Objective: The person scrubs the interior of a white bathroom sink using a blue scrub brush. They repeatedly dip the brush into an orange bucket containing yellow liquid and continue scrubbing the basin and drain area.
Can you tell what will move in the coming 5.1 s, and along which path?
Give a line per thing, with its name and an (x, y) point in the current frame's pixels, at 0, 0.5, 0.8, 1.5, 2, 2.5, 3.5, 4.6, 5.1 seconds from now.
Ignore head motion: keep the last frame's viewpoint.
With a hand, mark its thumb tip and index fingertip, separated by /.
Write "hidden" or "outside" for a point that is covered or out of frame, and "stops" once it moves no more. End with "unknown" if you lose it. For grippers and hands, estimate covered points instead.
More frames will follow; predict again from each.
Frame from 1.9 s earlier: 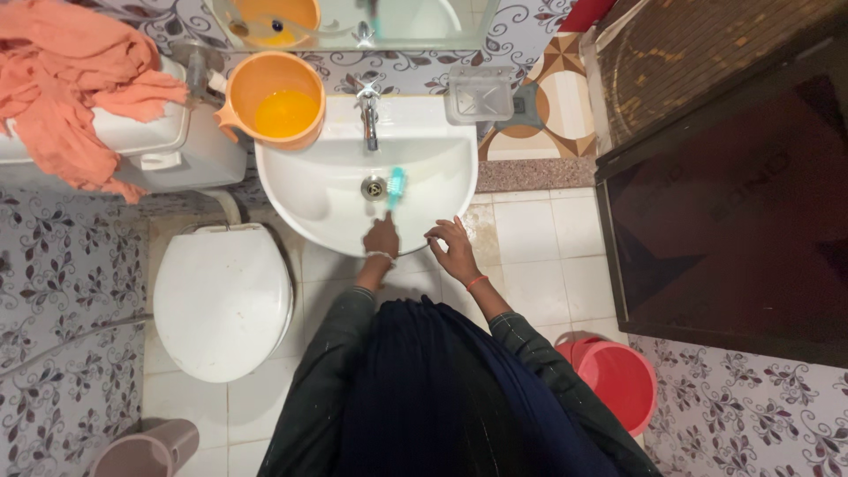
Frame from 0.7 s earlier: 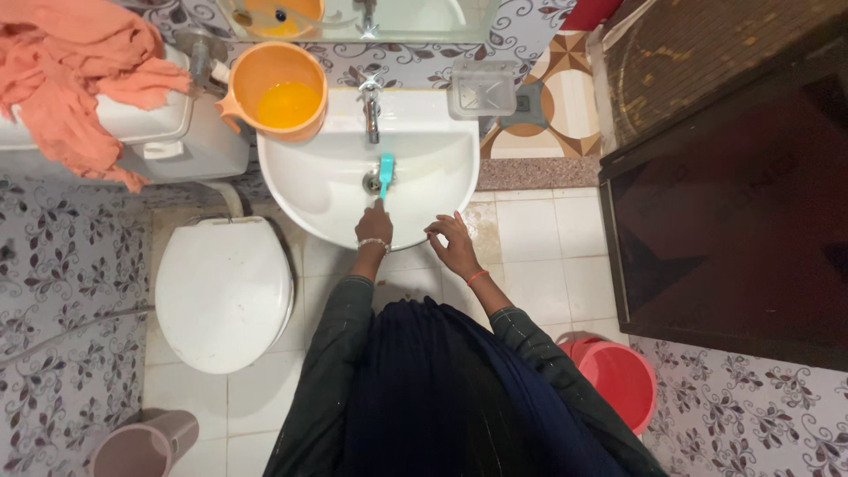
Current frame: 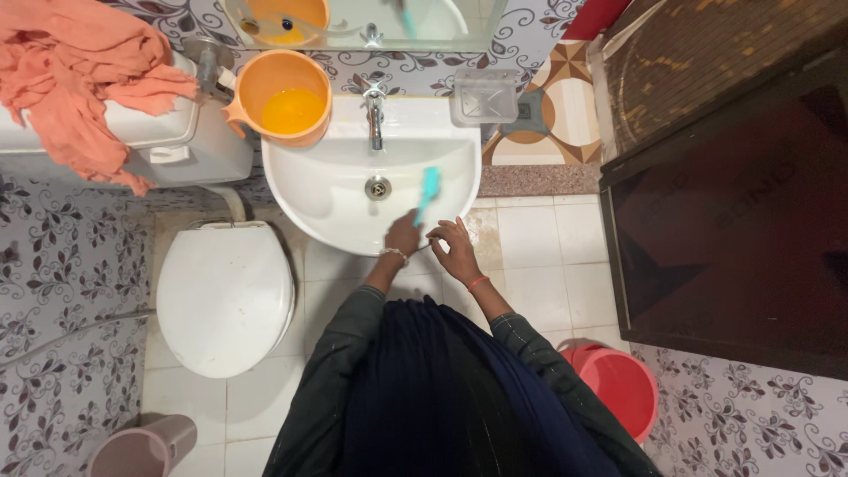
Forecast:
turquoise scrub brush: (428, 193) (394, 187) (435, 198) (386, 182) (384, 195) (387, 209) (435, 183) (332, 188) (414, 220)
left hand: (420, 222)/(414, 209) (402, 219)/(395, 209) (423, 225)/(418, 211) (399, 216)/(392, 204) (390, 227)/(385, 216) (387, 233)/(385, 229) (431, 218)/(422, 206) (340, 221)/(337, 212) (397, 237)/(398, 236)

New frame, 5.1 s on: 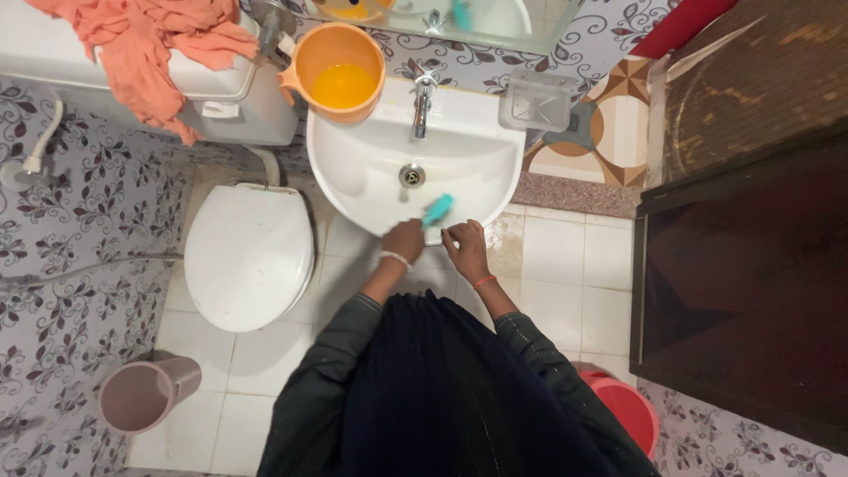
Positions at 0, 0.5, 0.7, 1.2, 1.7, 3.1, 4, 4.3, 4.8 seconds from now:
turquoise scrub brush: (433, 215) (400, 218) (386, 179) (340, 82) (325, 68) (428, 210) (359, 176) (407, 199) (349, 168)
left hand: (413, 229)/(414, 228) (374, 234)/(377, 222) (362, 222)/(362, 196) (327, 107)/(328, 100) (311, 102)/(304, 86) (409, 227)/(407, 219) (363, 203)/(363, 198) (395, 216)/(395, 213) (356, 197)/(354, 193)

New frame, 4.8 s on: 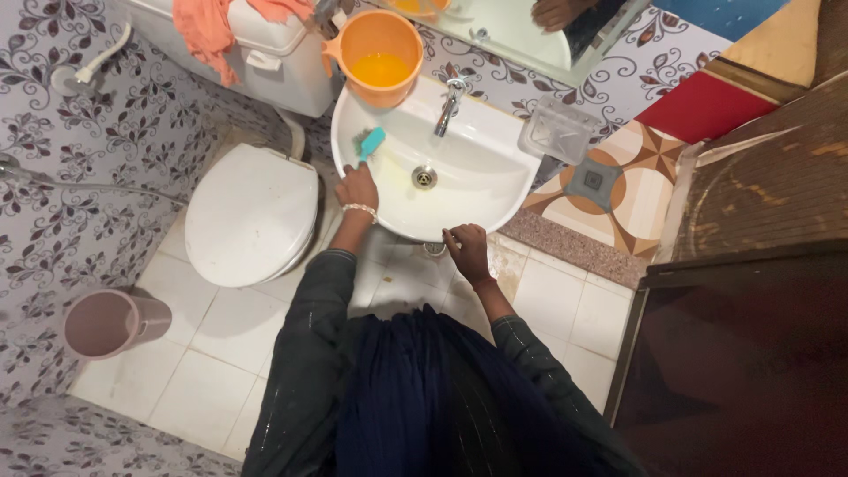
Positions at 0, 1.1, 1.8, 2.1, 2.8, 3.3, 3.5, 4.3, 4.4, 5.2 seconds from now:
turquoise scrub brush: (367, 150) (410, 178) (417, 184) (380, 152) (370, 143) (370, 138) (391, 158) (421, 164) (416, 162) (418, 207)
left hand: (366, 178)/(366, 174) (405, 196)/(405, 193) (407, 191)/(407, 190) (371, 177)/(371, 170) (361, 172)/(361, 167) (354, 161)/(356, 157) (379, 172)/(377, 166) (394, 175)/(396, 171) (392, 172)/(394, 169) (400, 210)/(400, 206)

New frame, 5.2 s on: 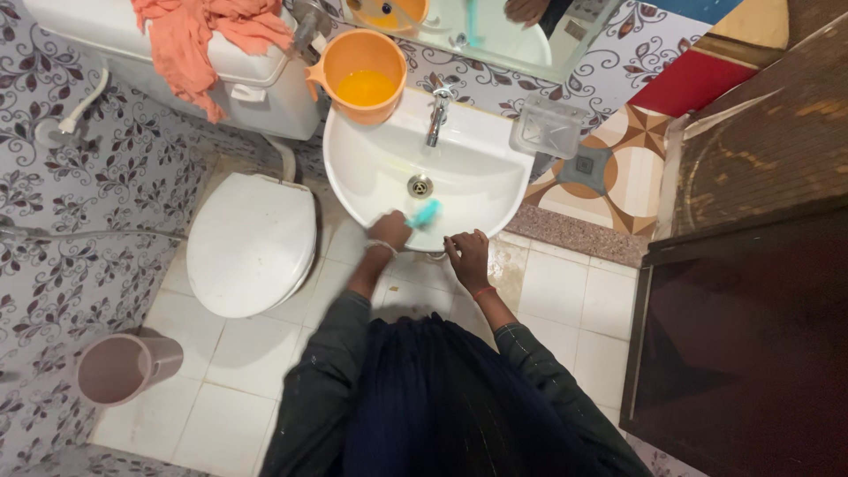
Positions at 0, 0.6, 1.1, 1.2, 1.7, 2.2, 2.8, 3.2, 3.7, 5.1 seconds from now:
turquoise scrub brush: (420, 219) (447, 221) (430, 215) (446, 216) (420, 206) (371, 161) (369, 156) (423, 181) (414, 190) (434, 218)
left hand: (402, 224)/(402, 219) (419, 233)/(417, 227) (407, 225)/(408, 218) (423, 233)/(423, 227) (403, 223)/(404, 218) (364, 193)/(364, 187) (356, 180)/(355, 177) (404, 199)/(406, 193) (401, 206)/(400, 201) (413, 233)/(412, 226)

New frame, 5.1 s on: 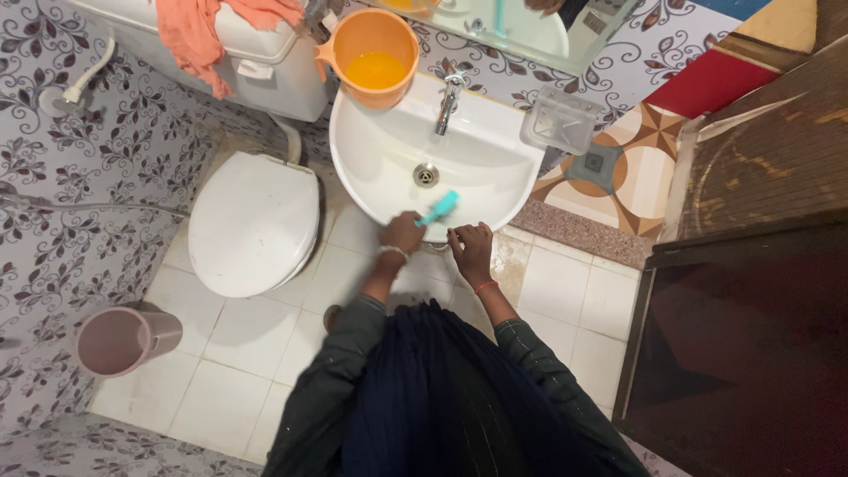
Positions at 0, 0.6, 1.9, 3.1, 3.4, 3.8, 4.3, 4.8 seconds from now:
turquoise scrub brush: (437, 209) (391, 189) (367, 165) (369, 167) (437, 213) (369, 157) (419, 194) (465, 210)
left hand: (416, 224)/(414, 217) (378, 198)/(381, 196) (363, 192)/(364, 188) (359, 190)/(361, 184) (414, 225)/(414, 218) (364, 187)/(362, 183) (406, 210)/(407, 205) (443, 230)/(442, 221)

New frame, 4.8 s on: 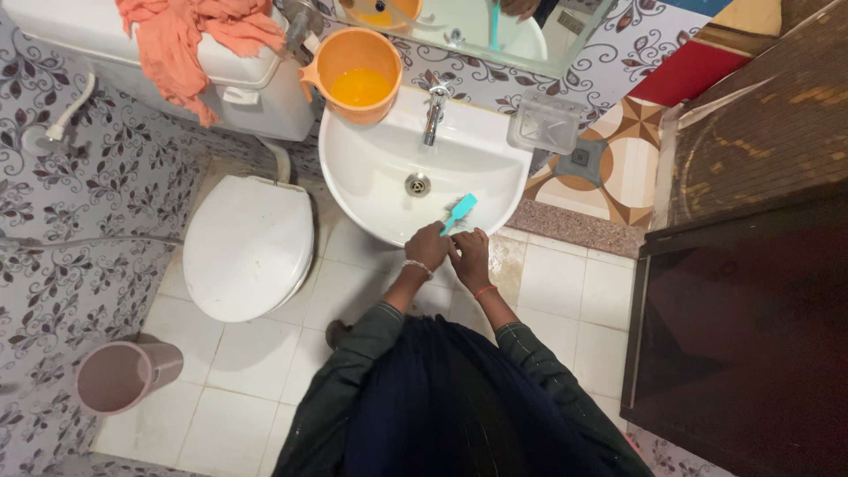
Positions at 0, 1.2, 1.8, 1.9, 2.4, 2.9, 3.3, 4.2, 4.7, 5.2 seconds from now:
turquoise scrub brush: (457, 215) (383, 177) (365, 156) (387, 169) (356, 153) (385, 179) (407, 212) (437, 226) (375, 207) (350, 164)
left hand: (437, 235)/(435, 227) (380, 198)/(376, 194) (363, 188)/(360, 183) (380, 192)/(377, 188) (352, 186)/(348, 178) (377, 195)/(375, 198) (387, 229)/(386, 223) (411, 243)/(411, 237) (362, 217)/(363, 212) (341, 191)/(341, 189)

